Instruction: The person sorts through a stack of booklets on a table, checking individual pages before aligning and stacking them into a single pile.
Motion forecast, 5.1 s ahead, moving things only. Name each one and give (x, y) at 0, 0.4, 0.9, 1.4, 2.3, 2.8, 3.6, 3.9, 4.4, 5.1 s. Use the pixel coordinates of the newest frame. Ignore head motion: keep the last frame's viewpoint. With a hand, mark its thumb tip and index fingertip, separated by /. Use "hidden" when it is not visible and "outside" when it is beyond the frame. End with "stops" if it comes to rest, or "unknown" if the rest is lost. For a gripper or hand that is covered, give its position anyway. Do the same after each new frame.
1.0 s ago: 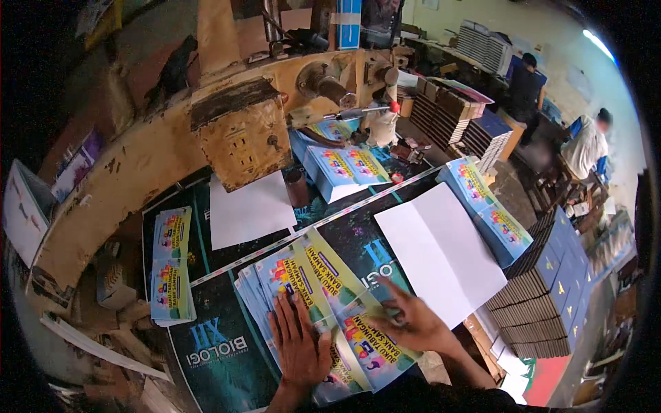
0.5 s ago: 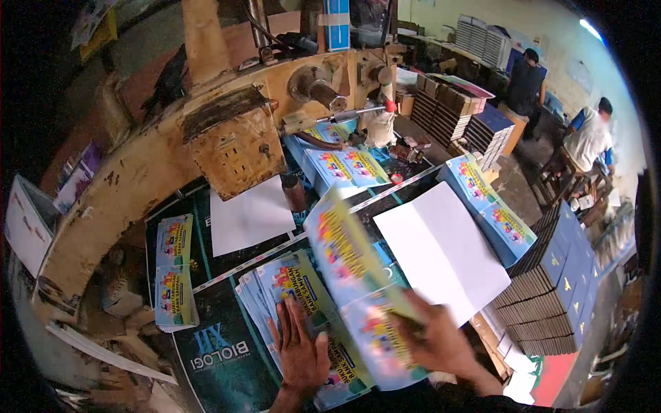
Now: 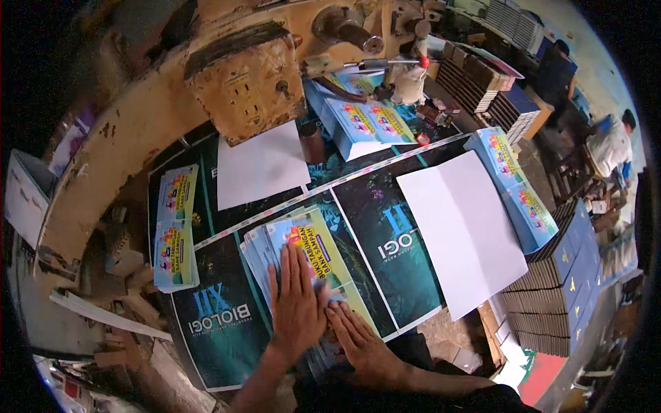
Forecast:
colorful folded booklet cover with white inside: (318, 292) (319, 286) (464, 226) (463, 226) hidden hidden hidden hidden hidden hidden
colorful folded booklet cover with white inside: hidden hidden (332, 294) (332, 294) (467, 222) (464, 229) stops
colorful folded booklet cover with white inside: hidden hidden hidden hidden (341, 292) (341, 292) (358, 282) (383, 264) (326, 289) (317, 287)
left hand: (322, 280)/(295, 248) (322, 273)/(293, 241) (341, 309)/(311, 273) (358, 320)/(313, 274) (365, 327)/(324, 275) (349, 311)/(316, 273) (342, 304)/(306, 266) (333, 303)/(302, 267) (330, 293)/(305, 260) (312, 314)/(298, 273)
right hand: (335, 361)/(330, 312) (344, 345)/(334, 311) (442, 271)/(451, 244) (411, 269)/(437, 233) (437, 277)/(452, 246) (403, 280)/(421, 250) (376, 308)/(387, 303) (406, 284)/(404, 259) (346, 353)/(343, 309) (338, 380)/(323, 328)

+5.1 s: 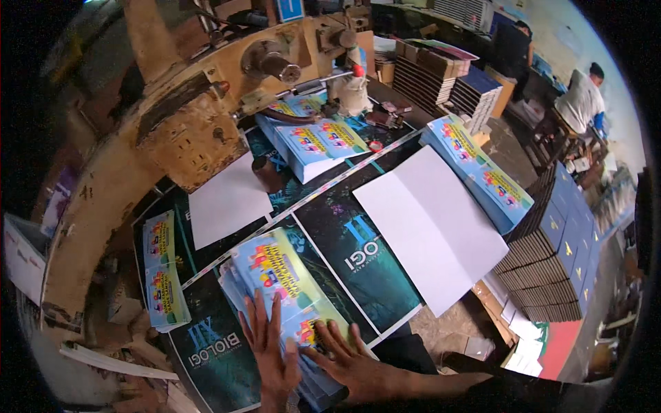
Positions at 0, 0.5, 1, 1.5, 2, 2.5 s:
colorful folded booklet cover with white inside: (291, 305) (316, 308) (411, 222) (433, 223) (433, 223) hidden
colorful folded booklet cover with white inside: hidden hidden (309, 312) (309, 312) (308, 304) (410, 220)
left hand: (290, 331)/(272, 294) (330, 313)/(290, 281) (311, 318)/(282, 287) (344, 343)/(281, 293) (327, 320)/(280, 283) (326, 325)/(287, 287)
right hand: (334, 390)/(307, 343) (363, 343)/(362, 304) (404, 278)/(392, 266) (398, 271)/(422, 236) (344, 323)/(342, 308) (412, 284)/(406, 253)

